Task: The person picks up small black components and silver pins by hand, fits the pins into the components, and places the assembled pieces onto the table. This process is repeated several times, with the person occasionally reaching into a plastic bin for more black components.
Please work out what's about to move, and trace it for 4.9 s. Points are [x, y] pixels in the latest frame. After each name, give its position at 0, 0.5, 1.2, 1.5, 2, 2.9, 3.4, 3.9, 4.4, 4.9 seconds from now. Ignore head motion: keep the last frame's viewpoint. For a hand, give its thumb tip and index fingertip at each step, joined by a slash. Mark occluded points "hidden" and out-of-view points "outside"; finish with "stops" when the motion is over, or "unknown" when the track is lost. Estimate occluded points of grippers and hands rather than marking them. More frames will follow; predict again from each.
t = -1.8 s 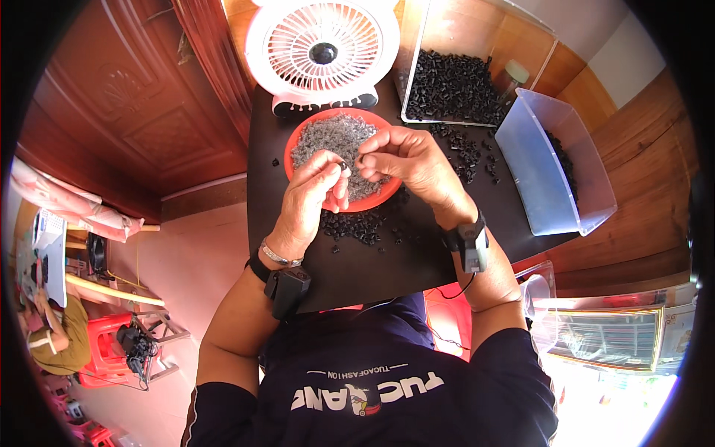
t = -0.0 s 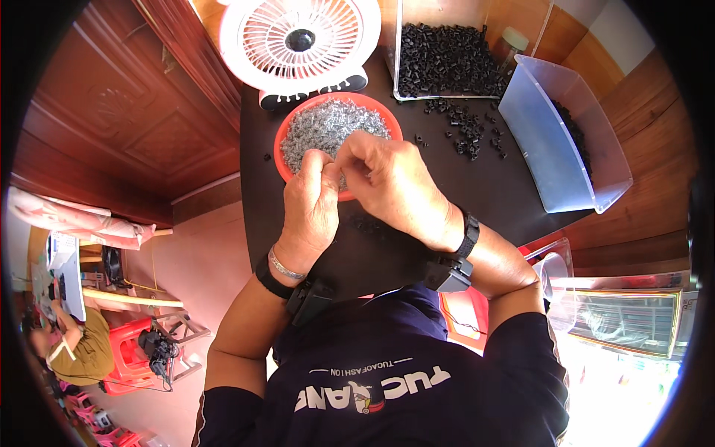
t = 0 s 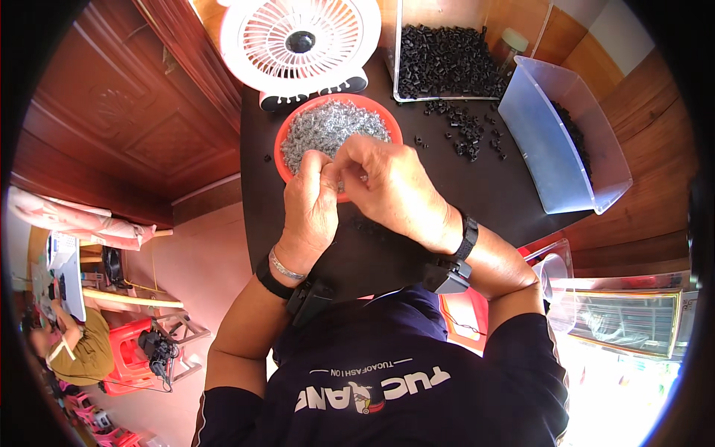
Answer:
small black plastic housing: hidden hidden hidden hidden [334, 152] [336, 157] [337, 163] [343, 176] stops
small black plastic cap: hidden hidden hidden hidden hidden [341, 157] [344, 159] [349, 175] stops
left hand: [334, 164]/[333, 171] [324, 158]/[332, 167] [327, 152]/[347, 159] [326, 148]/[343, 156] [322, 149]/[337, 166] [329, 156]/[340, 170] [328, 158]/[335, 175] [335, 167]/[333, 188] [338, 171]/[338, 189] [342, 175]/[340, 192]
right hand: [350, 175]/[349, 170] [339, 173]/[346, 165] [336, 167]/[343, 157] [338, 165]/[333, 153] [345, 151]/[341, 143] [346, 155]/[342, 148] [350, 163]/[348, 156] [354, 179]/[352, 173] [356, 182]/[355, 177] [358, 183]/[355, 177]

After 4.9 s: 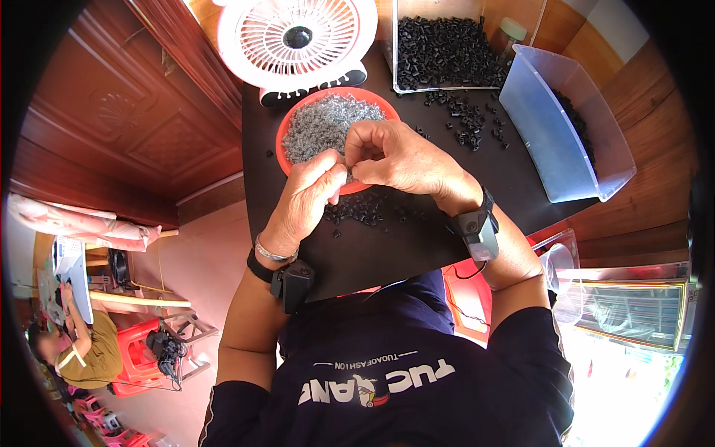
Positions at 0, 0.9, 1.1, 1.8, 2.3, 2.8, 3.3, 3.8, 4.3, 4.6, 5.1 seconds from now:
small black plastic housing: [346, 171] [342, 167] [343, 167] [348, 172] [347, 168] [346, 159] [340, 152] [349, 166] hidden hidden hidden
left hand: [343, 167]/[342, 183] [333, 159]/[339, 177] [334, 159]/[339, 177] [343, 163]/[342, 179] [345, 162]/[343, 179] [350, 160]/[344, 172] [340, 156]/[343, 166] [345, 168]/[344, 176] [353, 166]/[346, 169] [335, 150]/[341, 162] [336, 149]/[351, 157]
right hand: [360, 174]/[357, 169] [362, 169]/[360, 162] [362, 169]/[360, 162] [359, 168]/[359, 164] [360, 169]/[353, 162] [361, 159]/[359, 154] [356, 151]/[354, 146] [361, 162]/[360, 157] [361, 166]/[356, 162] [352, 169]/[343, 157] [345, 161]/[343, 150]

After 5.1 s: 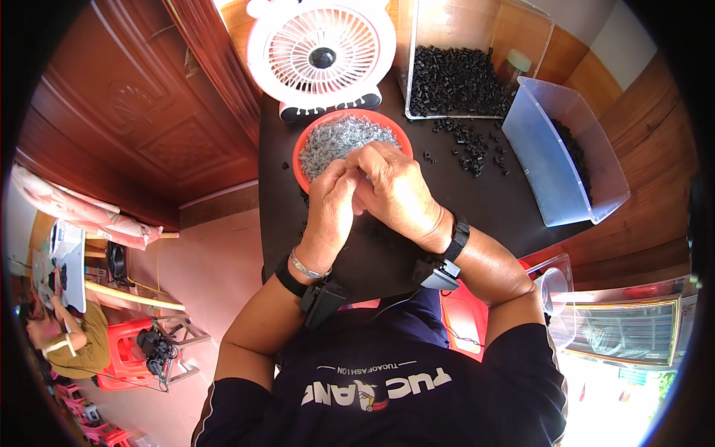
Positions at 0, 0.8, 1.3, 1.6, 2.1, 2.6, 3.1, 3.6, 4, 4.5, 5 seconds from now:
small black plastic housing: hidden hidden hidden [351, 169] [344, 163] [344, 168] [354, 174] [353, 172] [360, 180] [365, 185] hidden
small black plastic cap: hidden hidden hidden hidden hidden hidden [358, 159] [365, 166] [365, 180] hidden hidden
left hand: [350, 167]/[363, 175] [352, 170]/[361, 177] [345, 171]/[358, 175] [342, 173]/[355, 171] [337, 164]/[346, 174] [338, 170]/[355, 177] [345, 170]/[358, 187] [346, 171]/[358, 184] [355, 181]/[351, 197] [365, 186]/[358, 193] [349, 171]/[363, 170]
right hand: [358, 178]/[358, 167] [357, 184]/[354, 171] [348, 187]/[350, 158] [352, 184]/[351, 158] [352, 177]/[345, 148] [355, 174]/[353, 168] [362, 157]/[360, 160] [370, 169]/[364, 164] [368, 182]/[364, 175] [376, 183]/[370, 177] [360, 189]/[352, 175]

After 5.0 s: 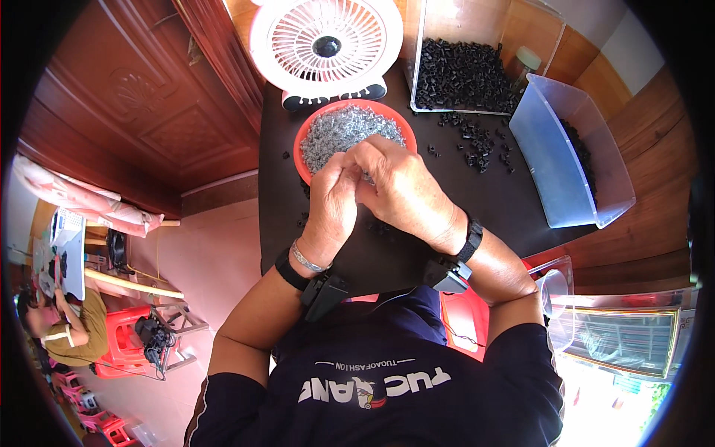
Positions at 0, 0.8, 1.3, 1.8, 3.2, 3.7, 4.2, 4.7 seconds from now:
left hand: [353, 161]/[367, 161] [350, 164]/[366, 176] [355, 157]/[361, 154] [363, 162]/[366, 163] [349, 156]/[353, 169] [326, 145]/[339, 159] [340, 150]/[349, 164] [351, 158]/[358, 162]
right hand: [363, 180]/[356, 165] [358, 178]/[356, 167] [558, 80]/[563, 76] [472, 127]/[468, 126] [359, 170]/[352, 157] [377, 161]/[379, 154] [353, 168]/[349, 152] [353, 170]/[355, 150]

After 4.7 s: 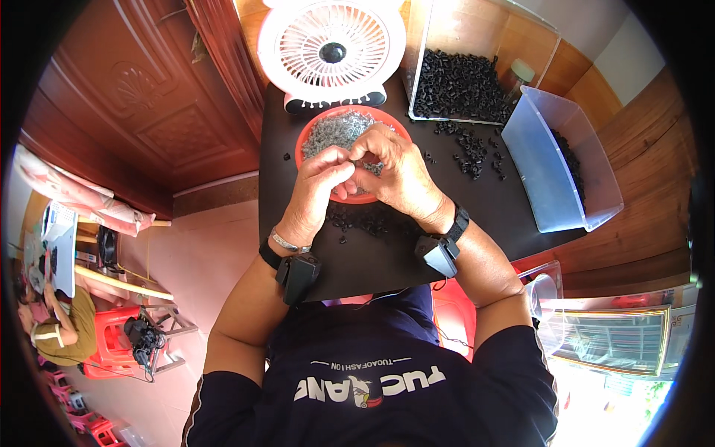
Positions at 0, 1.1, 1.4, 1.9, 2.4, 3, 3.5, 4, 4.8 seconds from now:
small black plastic housing: [355, 162] hidden hidden [348, 157] [348, 159] [343, 156] [341, 155] [340, 154] hidden
tiny silver pin: hidden [360, 140] [357, 141] [350, 155] [348, 153] [345, 158] [346, 157] [347, 156] hidden
left hand: [350, 161]/[357, 166] [336, 152]/[344, 164] [353, 163]/[356, 169] [344, 159]/[350, 174] [343, 156]/[350, 168] [337, 153]/[345, 167] [354, 165]/[357, 171] [331, 149]/[339, 163] [344, 152]/[350, 169]
right hand: [352, 173]/[355, 154] [365, 143]/[362, 136] [361, 143]/[359, 140] [351, 161]/[348, 153] [350, 154]/[350, 172] [353, 160]/[353, 159] [357, 155]/[358, 164] [355, 155]/[358, 154] [353, 155]/[354, 168]

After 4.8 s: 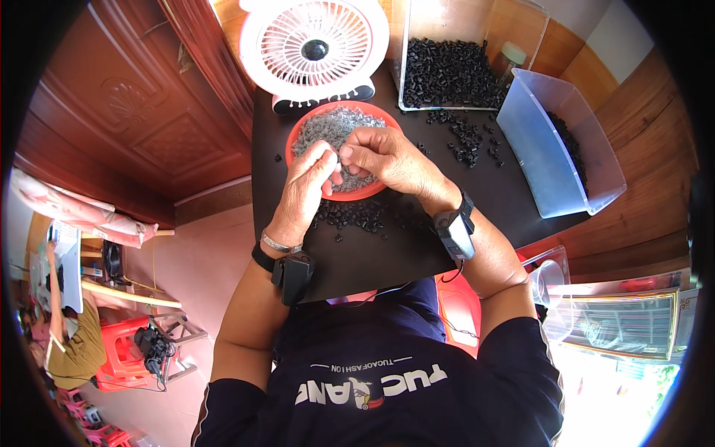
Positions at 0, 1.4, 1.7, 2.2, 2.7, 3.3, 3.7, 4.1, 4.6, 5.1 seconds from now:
small black plastic housing: hidden [331, 155] [329, 151] [328, 150] [333, 151] [339, 155] [338, 158] [338, 154] [348, 164] [359, 177]
small black plastic cap: hidden hidden hidden hidden [356, 145] [354, 148] [352, 149] [350, 152] [354, 164] hidden
left hand: [333, 150]/[341, 166] [325, 154]/[338, 159] [319, 153]/[331, 159] [320, 152]/[331, 159] [324, 152]/[334, 161] [332, 154]/[343, 160] [328, 157]/[342, 160] [333, 154]/[344, 159] [343, 163]/[348, 170] [354, 172]/[352, 181]
right hand: [343, 152]/[345, 165] [342, 164]/[341, 151] [433, 127]/[436, 126] [452, 138]/[451, 136] [362, 150]/[360, 142] [346, 164]/[343, 154] [348, 167]/[349, 160] [356, 158]/[351, 149] [360, 166]/[358, 154] [366, 180]/[366, 170]

